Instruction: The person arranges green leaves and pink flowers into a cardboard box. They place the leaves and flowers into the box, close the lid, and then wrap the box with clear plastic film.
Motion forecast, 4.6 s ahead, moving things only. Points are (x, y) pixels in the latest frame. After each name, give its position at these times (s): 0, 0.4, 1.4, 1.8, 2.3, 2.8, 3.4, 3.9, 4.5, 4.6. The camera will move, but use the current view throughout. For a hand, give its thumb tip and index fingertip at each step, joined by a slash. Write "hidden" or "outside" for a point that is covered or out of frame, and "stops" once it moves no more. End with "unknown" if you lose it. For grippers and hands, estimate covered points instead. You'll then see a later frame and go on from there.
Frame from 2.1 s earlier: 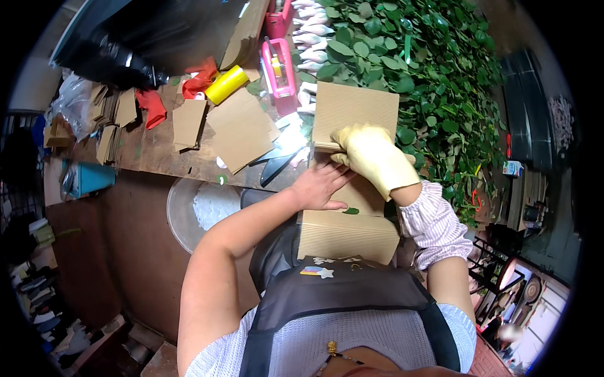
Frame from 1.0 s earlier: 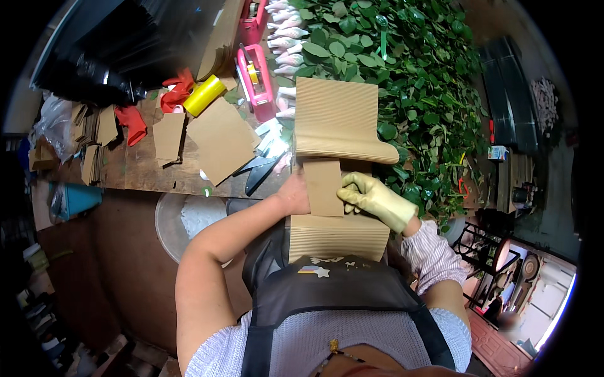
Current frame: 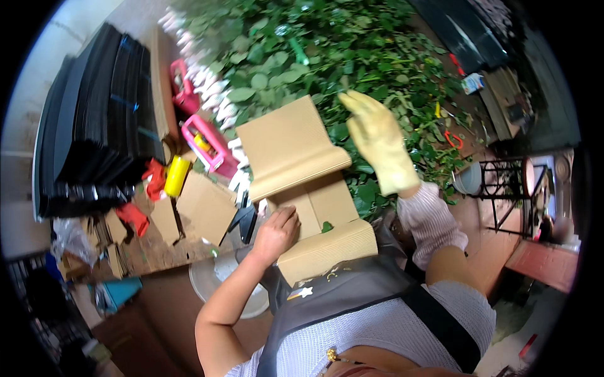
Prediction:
corrugated cardboard wrapping sheet: (307, 184) (297, 177) (302, 182) (301, 182) (300, 183) (297, 178) stops
small cardboard rectangle: (298, 209) (294, 208) (296, 208) (295, 207) (295, 205) (294, 202) (288, 199) (287, 199) hidden hidden
pink rose with leafy stem: hidden hidden (311, 59) (317, 85) (346, 207) (334, 216) stops
pink rose with leafy stem: hidden hidden hidden hidden hidden (344, 102) (339, 203) (334, 210) hidden hidden
pink rose with leafy stem: hidden hidden hidden hidden hidden hidden hidden (342, 91) (350, 185) (349, 186)
left hand: (296, 224)/(295, 215) (293, 227)/(292, 215) (291, 223)/(293, 213) (295, 228)/(294, 213) (303, 239)/(296, 213) (300, 238)/(299, 226) (295, 240)/(292, 209) (292, 229)/(294, 215) (296, 224)/(279, 196) (297, 224)/(280, 197)
right hand: (345, 128)/(340, 104) (323, 132)/(317, 120) (358, 57)/(357, 50) (397, 75)/(392, 63) (393, 201)/(395, 200) (380, 108)/(373, 97) (364, 192)/(362, 182) (386, 92)/(382, 85) (406, 170)/(405, 164) (405, 173)/(404, 167)

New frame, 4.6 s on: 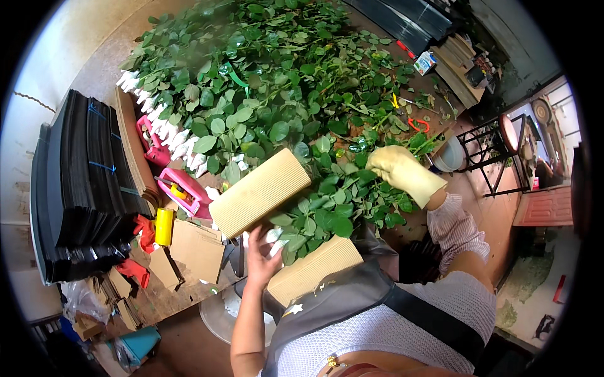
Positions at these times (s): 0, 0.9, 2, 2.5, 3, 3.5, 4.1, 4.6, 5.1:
corrugated cardboard wrapping sheet: (272, 207) (270, 208) (270, 206) (283, 196) (277, 204) (277, 203) (283, 201) (284, 199) (282, 205)
pink rose with leafy stem: hidden hidden (221, 95) (251, 163) (287, 223) (283, 208) (282, 208) (284, 209) (284, 215)
white mesh bud sleeves: hidden hidden hidden hidden hidden (271, 219) (265, 230) (269, 240) (266, 261)
left hand: (284, 248)/(261, 226) (277, 241)/(273, 233) (280, 240)/(270, 224) (280, 239)/(269, 229) (282, 240)/(273, 224) (273, 222)/(267, 224) (267, 225)/(267, 231) (274, 233)/(268, 241) (274, 251)/(268, 259)
right hand: (375, 173)/(371, 168) (336, 114)/(323, 96) (274, 80)/(272, 80) (334, 108)/(311, 112) (321, 210)/(306, 196) (289, 211)/(299, 204) (290, 216)/(299, 205) (297, 221)/(299, 204) (304, 234)/(299, 210)

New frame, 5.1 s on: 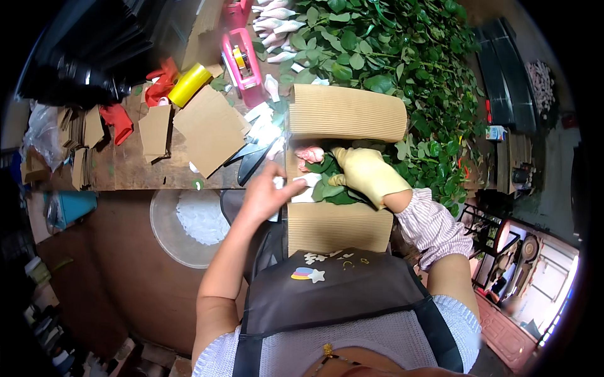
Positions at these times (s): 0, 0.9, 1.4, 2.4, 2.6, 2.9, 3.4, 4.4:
white mesh bud sleeves: (277, 185) (278, 196) (215, 207) hidden hidden hidden hidden hidden
left hand: (294, 179)/(281, 183) (303, 192)/(290, 199) (216, 207)/(211, 217) (312, 194)/(298, 151) (311, 190)/(299, 158) (311, 190)/(302, 160) (308, 176)/(298, 159) (305, 164)/(298, 154)
right hand: (334, 182)/(342, 158) (346, 207)/(336, 192) (342, 203)/(336, 198) (348, 201)/(329, 181) (361, 208)/(334, 169) (355, 208)/(328, 170) (335, 166)/(328, 156) (322, 163)/(316, 152)

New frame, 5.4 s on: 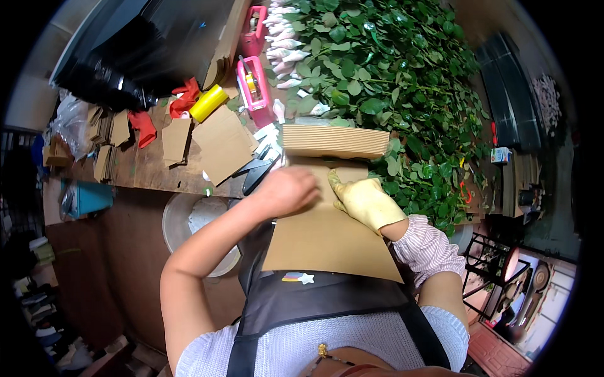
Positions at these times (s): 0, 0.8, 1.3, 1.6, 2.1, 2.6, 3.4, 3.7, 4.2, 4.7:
corrugated cardboard wrapping sheet: (335, 154) (351, 156) (342, 153) (340, 157) (332, 158) (324, 158) stops
small cardboard rectangle: (226, 162) (220, 164) (225, 161) (316, 187) (308, 184) (308, 188) (308, 176) (309, 177) (309, 176) (307, 172)
brown paper sheet: (330, 226) (321, 225) (321, 227) (334, 225) (325, 223) (333, 204) (336, 186) (337, 184) (332, 181) (320, 227)
pink rose with leafy stem: hidden hidden hidden hidden hidden (357, 75) (374, 202) stops
pink rose with leafy stem: hidden hidden hidden hidden hidden hidden (371, 92) (379, 78) (360, 201) (350, 205)
left hand: (314, 198)/(313, 183) (336, 197)/(348, 173) (325, 196)/(332, 167) (318, 204)/(328, 181) (303, 202)/(303, 200) (296, 204)/(300, 197) (296, 219)/(301, 205) (296, 220)/(306, 203) (293, 217)/(307, 186) (301, 206)/(303, 197)
right hand: (339, 204)/(338, 180) (235, 172)/(229, 165) (251, 177)/(246, 169) (325, 191)/(332, 199) (326, 198)/(335, 196) (382, 84)/(379, 77) (397, 101)/(397, 92) (412, 90)/(415, 80) (408, 212)/(402, 197) (389, 98)/(385, 93)

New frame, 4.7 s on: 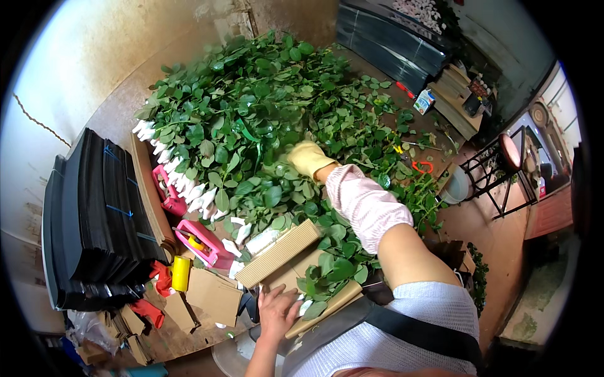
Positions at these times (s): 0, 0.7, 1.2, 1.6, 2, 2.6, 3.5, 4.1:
pink rose with leafy stem: (269, 170) (339, 257) (314, 270) stops
pink rose with leafy stem: hidden hidden (226, 99) (307, 251) (334, 245) hidden hidden hidden
pink rose with leafy stem: hidden hidden hidden hidden hidden (193, 106) (223, 134) (316, 234)
left hand: (300, 304)/(296, 296) (301, 299)/(289, 280) (300, 295)/(295, 288) (296, 292)/(292, 285) (297, 293)/(287, 280) (298, 301)/(289, 282) (299, 296)/(287, 279) (294, 289)/(282, 275)
right hand: (300, 162)/(295, 159) (385, 234)/(377, 230) (261, 125)/(264, 111) (374, 183)/(362, 179) (402, 194)/(394, 187) (218, 111)/(215, 110) (274, 125)/(272, 119) (376, 201)/(364, 193)

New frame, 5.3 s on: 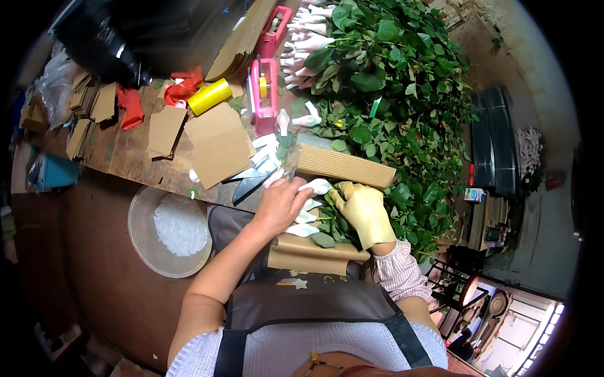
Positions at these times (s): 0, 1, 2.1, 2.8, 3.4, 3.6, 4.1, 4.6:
pink rose with leafy stem: (328, 236) (328, 236) (328, 236) (323, 234) (317, 233) stops
pink rose with leafy stem: (328, 220) (328, 220) (319, 216) (320, 218) (319, 217) (318, 217) (315, 218) (312, 220)
white mesh bud sleeves: (315, 187) (265, 199) (278, 214) (274, 233) (151, 255) (180, 241) hidden hidden
left hand: (311, 194)/(305, 186) (263, 185)/(259, 195) (289, 212)/(281, 214) (294, 225)/(285, 229) (195, 241)/(182, 233) (280, 225)/(264, 189) (297, 235)/(294, 188) (301, 223)/(297, 190)
right hand: (332, 193)/(342, 189) (324, 199)/(339, 190) (327, 221)/(325, 214) (318, 233)/(327, 230) (337, 244)/(324, 234) (333, 247)/(322, 233) (320, 224)/(325, 222) (321, 225)/(320, 216)

